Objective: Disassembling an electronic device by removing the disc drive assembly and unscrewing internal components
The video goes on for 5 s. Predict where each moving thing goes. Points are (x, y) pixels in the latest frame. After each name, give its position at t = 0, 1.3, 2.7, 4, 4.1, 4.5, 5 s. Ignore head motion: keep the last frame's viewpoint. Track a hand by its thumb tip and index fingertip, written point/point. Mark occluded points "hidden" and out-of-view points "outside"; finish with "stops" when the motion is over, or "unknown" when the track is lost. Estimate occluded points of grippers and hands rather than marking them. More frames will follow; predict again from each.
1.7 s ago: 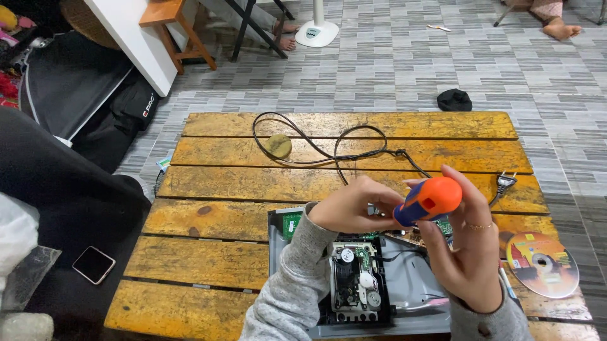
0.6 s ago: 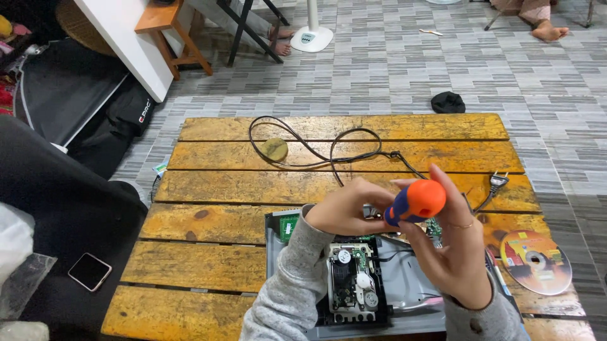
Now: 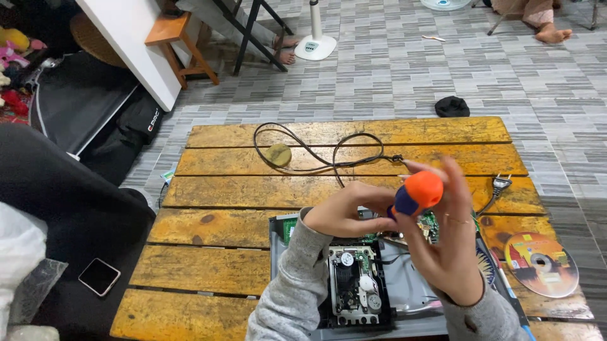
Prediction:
orange and blue screwdriver: (410, 200) (418, 201) (425, 198) (414, 191) (424, 183) (426, 189) (417, 184)
left hand: (394, 233)/(406, 212) (394, 226)/(408, 207) (410, 221)/(424, 192) (433, 211)/(414, 199) (429, 202)/(415, 196) (417, 201)/(408, 200) (407, 214)/(420, 179)
right hand: (397, 223)/(436, 165) (416, 224)/(444, 158) (413, 213)/(451, 183) (405, 206)/(445, 161) (419, 198)/(464, 155) (408, 202)/(457, 160) (420, 205)/(453, 159)

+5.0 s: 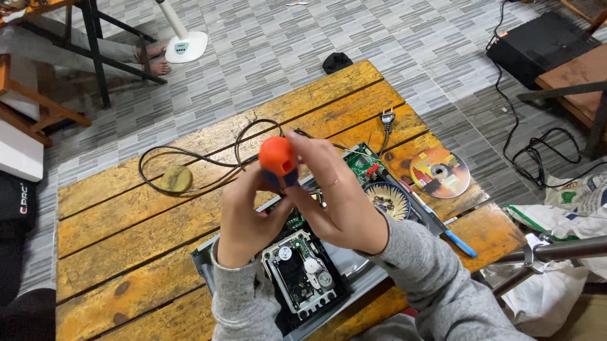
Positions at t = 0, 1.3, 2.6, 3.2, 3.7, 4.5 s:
orange and blue screwdriver: (282, 170) (290, 193) (296, 184) (296, 183) (292, 192) (289, 183)
left hand: (295, 199)/(287, 162) (295, 220)/(302, 199) (297, 211)/(293, 185) (298, 210)/(292, 188) (296, 212)/(295, 192) (294, 208)/(285, 188)
right hand: (292, 191)/(287, 138) (283, 213)/(282, 159) (289, 203)/(286, 156) (289, 203)/(286, 157) (289, 212)/(281, 165) (298, 204)/(288, 144)

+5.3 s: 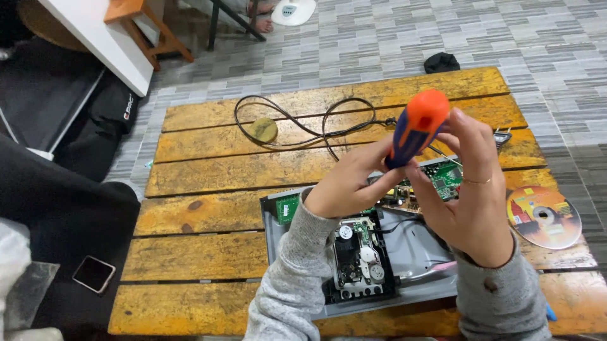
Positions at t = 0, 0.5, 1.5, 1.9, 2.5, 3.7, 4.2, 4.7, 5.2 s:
orange and blue screwdriver: (410, 137) (405, 133) (414, 145) (396, 181) (435, 172) (436, 158) (427, 154) (416, 140) (439, 145)
left hand: (403, 175)/(414, 148) (406, 171)/(400, 138) (409, 184)/(414, 149) (419, 216)/(426, 160) (416, 207)/(441, 156) (418, 194)/(438, 157) (422, 199)/(429, 150) (408, 189)/(410, 139) (420, 190)/(426, 158)
right hand: (412, 169)/(453, 110) (403, 179)/(412, 130) (408, 197)/(418, 144) (403, 209)/(424, 150) (418, 194)/(472, 134) (430, 178)/(485, 110) (425, 175)/(476, 114) (399, 174)/(432, 114) (413, 164)/(442, 108)

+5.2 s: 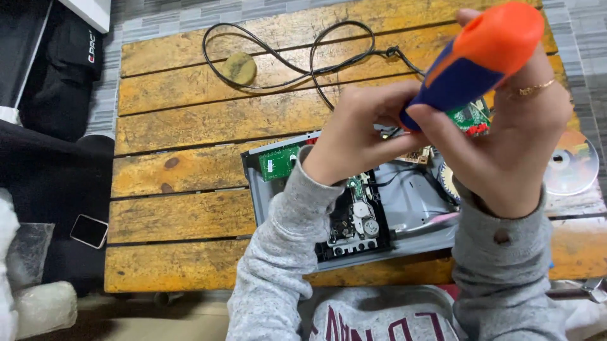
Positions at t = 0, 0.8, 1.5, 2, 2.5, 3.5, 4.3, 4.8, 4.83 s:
orange and blue screwdriver: (455, 81) (414, 98) (505, 96) (516, 116) (514, 142) (506, 133) (483, 97) (499, 74) (500, 74)
left hand: (424, 140)/(435, 100) (388, 151)/(400, 137) (377, 161)/(383, 155) (376, 158)/(376, 144) (364, 141)/(367, 142) (362, 149)/(368, 147) (379, 164)/(375, 160) (377, 166)/(385, 158) (377, 166)/(384, 158)
right hand: (419, 109)/(467, 26) (402, 118)/(483, 42) (483, 62)/(519, 46) (505, 94)/(496, 82) (594, 131)/(558, 131) (580, 108)/(557, 92) (434, 124)/(548, 17) (454, 110)/(538, 34) (454, 110)/(552, 31)

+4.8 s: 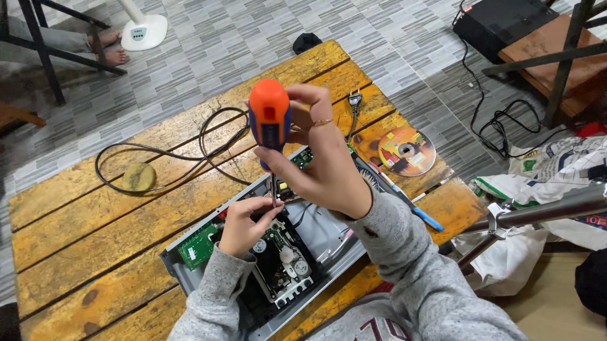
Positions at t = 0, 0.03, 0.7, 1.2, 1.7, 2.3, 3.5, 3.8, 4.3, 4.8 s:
orange and blue screwdriver: (269, 128) (269, 128) (255, 141) (258, 140) (259, 141) (259, 136) (268, 141) (277, 137) (272, 151) (273, 151)
left hand: (278, 211)/(280, 203) (278, 211)/(280, 203) (279, 211)/(278, 202) (278, 209)/(278, 202) (278, 211)/(278, 203) (278, 210)/(278, 196) (279, 207)/(272, 210) (282, 209)/(271, 214) (276, 206)/(273, 200) (279, 210)/(275, 208)
right hand: (261, 158)/(272, 102) (260, 158)/(276, 98) (258, 169)/(261, 102) (259, 168)/(267, 101) (259, 168)/(267, 101) (256, 166)/(266, 97) (253, 168)/(254, 107) (255, 165)/(263, 114) (254, 176)/(253, 125) (256, 173)/(262, 145)

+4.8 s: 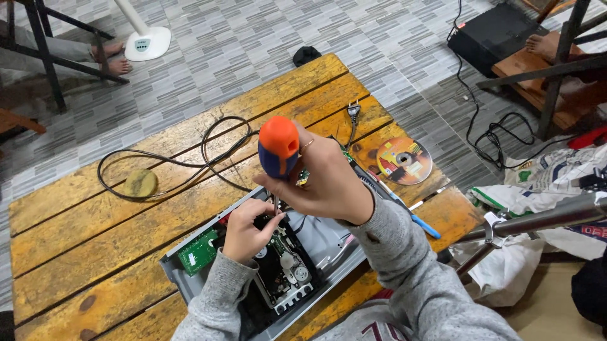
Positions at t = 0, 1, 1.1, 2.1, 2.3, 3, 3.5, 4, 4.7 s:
orange and blue screwdriver: (278, 157) (277, 158) (276, 157) (281, 158) (279, 157) (280, 156) (279, 141) stops
right hand: (261, 178)/(268, 151) (258, 180)/(265, 141) (258, 180)/(265, 142) (259, 178)/(268, 146) (260, 179)/(267, 143) (260, 177)/(267, 145) (255, 168)/(274, 125) stops

